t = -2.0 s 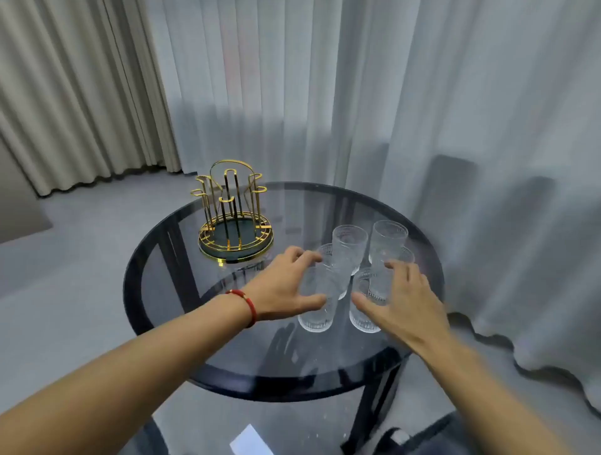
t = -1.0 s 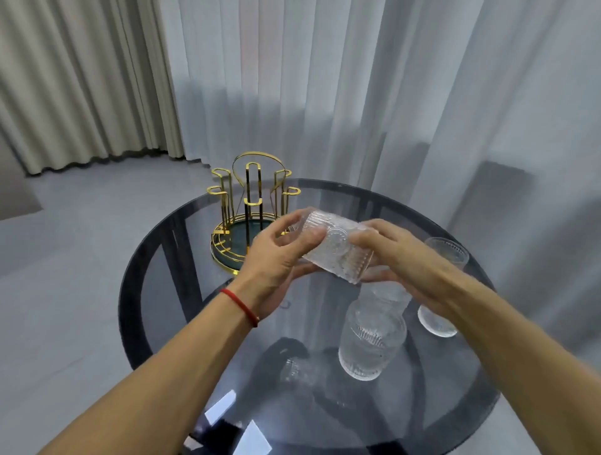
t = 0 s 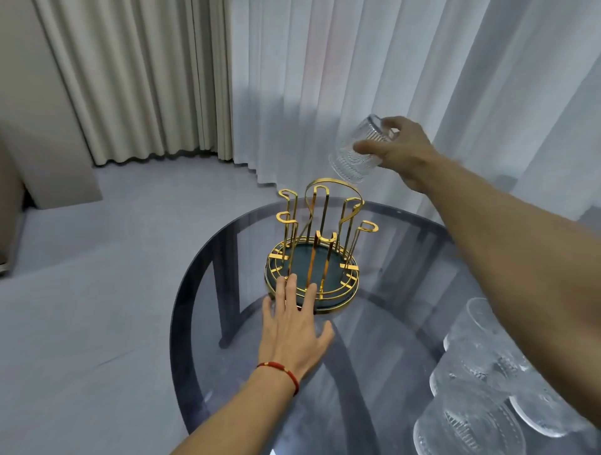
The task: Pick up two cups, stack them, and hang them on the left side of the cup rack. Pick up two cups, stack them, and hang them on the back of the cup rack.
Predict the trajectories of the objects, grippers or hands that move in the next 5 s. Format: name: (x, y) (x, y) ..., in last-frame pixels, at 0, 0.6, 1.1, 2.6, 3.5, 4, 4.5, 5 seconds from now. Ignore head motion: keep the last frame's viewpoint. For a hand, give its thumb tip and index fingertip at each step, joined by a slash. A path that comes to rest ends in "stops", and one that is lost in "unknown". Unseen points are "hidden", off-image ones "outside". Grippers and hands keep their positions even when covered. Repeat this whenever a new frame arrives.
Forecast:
clear ribbed glass cup: (362, 149) (319, 210) stops
clear ribbed glass cup: (468, 425) (468, 425) (468, 425) (401, 304) (287, 172) (284, 213) stops
left hand: (328, 317)/(312, 280) (327, 315)/(311, 279) (326, 317)/(313, 285) (358, 288)/(356, 294) (332, 324)/(320, 283) (328, 319)/(319, 283) (325, 325)/(312, 286) (386, 349)/(389, 315)
right hand: (353, 149)/(378, 126) (328, 215)/(308, 189) (395, 184)/(390, 165) (415, 316)/(433, 278) (272, 163)/(279, 137) (278, 215)/(275, 181) (301, 200)/(298, 171) (470, 352)/(476, 324)

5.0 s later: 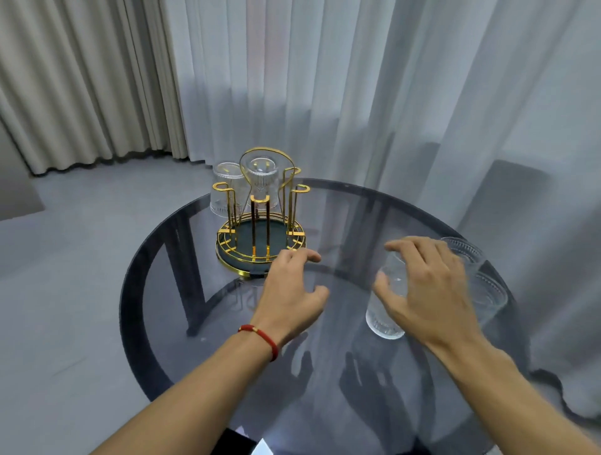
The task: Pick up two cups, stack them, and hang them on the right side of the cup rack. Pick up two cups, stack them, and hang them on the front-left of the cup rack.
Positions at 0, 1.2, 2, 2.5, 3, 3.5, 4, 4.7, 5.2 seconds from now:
clear ribbed glass cup: (389, 303) (327, 271) (314, 151) (296, 184) (295, 190) stops
clear ribbed glass cup: (401, 271) (401, 271) (401, 271) (401, 271) (401, 271) (401, 271) (395, 264) (304, 272) (239, 174)
left hand: (320, 287)/(321, 259) (327, 257)/(321, 247) (281, 277)/(277, 252) (281, 276)/(277, 252) (289, 275)/(285, 254) (332, 298)/(335, 276) (352, 308)/(351, 281) (304, 258)/(289, 248) (258, 286)/(260, 229)
right hand: (383, 274)/(390, 253) (350, 257)/(344, 244) (307, 131)/(334, 120) (295, 185)/(295, 153) (329, 187)/(325, 167) (396, 271)/(427, 237) (387, 274)/(412, 237) (316, 253)/(308, 247) (241, 156)/(262, 128)

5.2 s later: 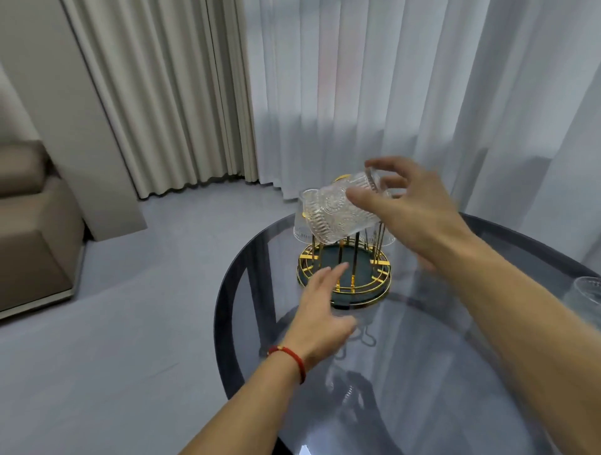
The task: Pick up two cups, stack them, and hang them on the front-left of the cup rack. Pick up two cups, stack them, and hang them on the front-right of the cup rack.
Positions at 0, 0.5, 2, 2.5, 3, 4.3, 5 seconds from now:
clear ribbed glass cup: (342, 207) (312, 215) (312, 237) stops
clear ribbed glass cup: hidden hidden outside outside (448, 330) (384, 240) (391, 247)
left hand: (348, 322)/(349, 260) (342, 331)/(342, 280) (466, 356)/(488, 323) (499, 368)/(502, 341) (448, 325)/(427, 296) (379, 334)/(361, 289) (463, 349)/(433, 276)
right hand: (345, 189)/(362, 158) (292, 203)/(314, 177) (583, 360)/outside (583, 354)/outside (452, 342)/(454, 284) (366, 237)/(394, 200) (554, 303)/outside

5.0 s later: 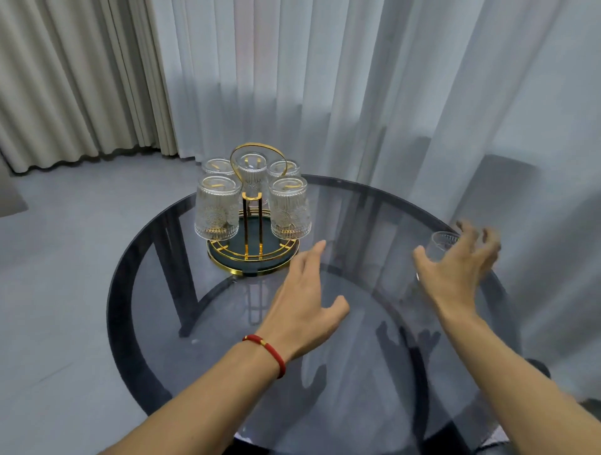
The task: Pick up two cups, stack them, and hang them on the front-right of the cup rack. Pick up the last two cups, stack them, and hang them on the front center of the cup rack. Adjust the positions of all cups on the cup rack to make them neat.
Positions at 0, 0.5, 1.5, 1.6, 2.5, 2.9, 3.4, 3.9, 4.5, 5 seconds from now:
clear ribbed glass cup: (441, 251) (438, 261) (263, 188) (260, 190) (253, 218) stops
left hand: (343, 294)/(322, 235) (365, 317)/(354, 265) (268, 275)/(263, 251) (273, 284)/(265, 253) (271, 299)/(273, 263) (293, 296)/(291, 259) (291, 293)/(290, 266) stops
right hand: (416, 252)/(456, 228) (419, 265)/(449, 253) (255, 171)/(269, 138) (248, 172)/(261, 140) (268, 183)/(269, 171) (300, 220)/(291, 179) (296, 221)/(280, 182) (314, 220)/(292, 182) (311, 211)/(295, 176) (307, 203)/(296, 173)

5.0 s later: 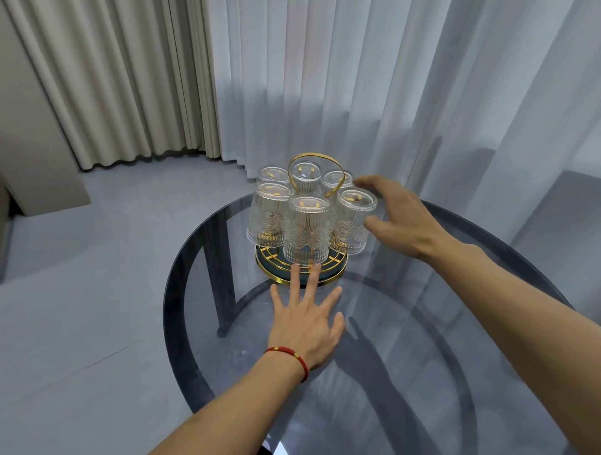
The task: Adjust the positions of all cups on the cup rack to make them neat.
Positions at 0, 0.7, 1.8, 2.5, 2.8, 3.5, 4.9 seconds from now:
right hand: (366, 217)/(355, 185) (358, 151)/(340, 174) (334, 124)/(318, 145) (300, 121)/(298, 172) (304, 117)/(298, 169) (296, 118)/(299, 159) (259, 152)/(261, 171)

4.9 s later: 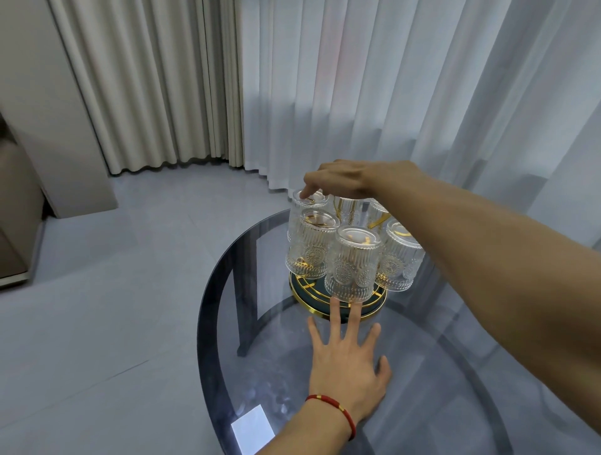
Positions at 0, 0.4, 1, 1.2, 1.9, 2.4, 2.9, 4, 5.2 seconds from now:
right hand: (307, 180)/(304, 197) (306, 189)/(308, 186) (295, 201)/(309, 179) (305, 180)/(308, 171) (324, 200)/(307, 196) (333, 225)/(326, 222) (327, 226)/(307, 220) (343, 252)/(347, 219) (346, 270)/(348, 229)

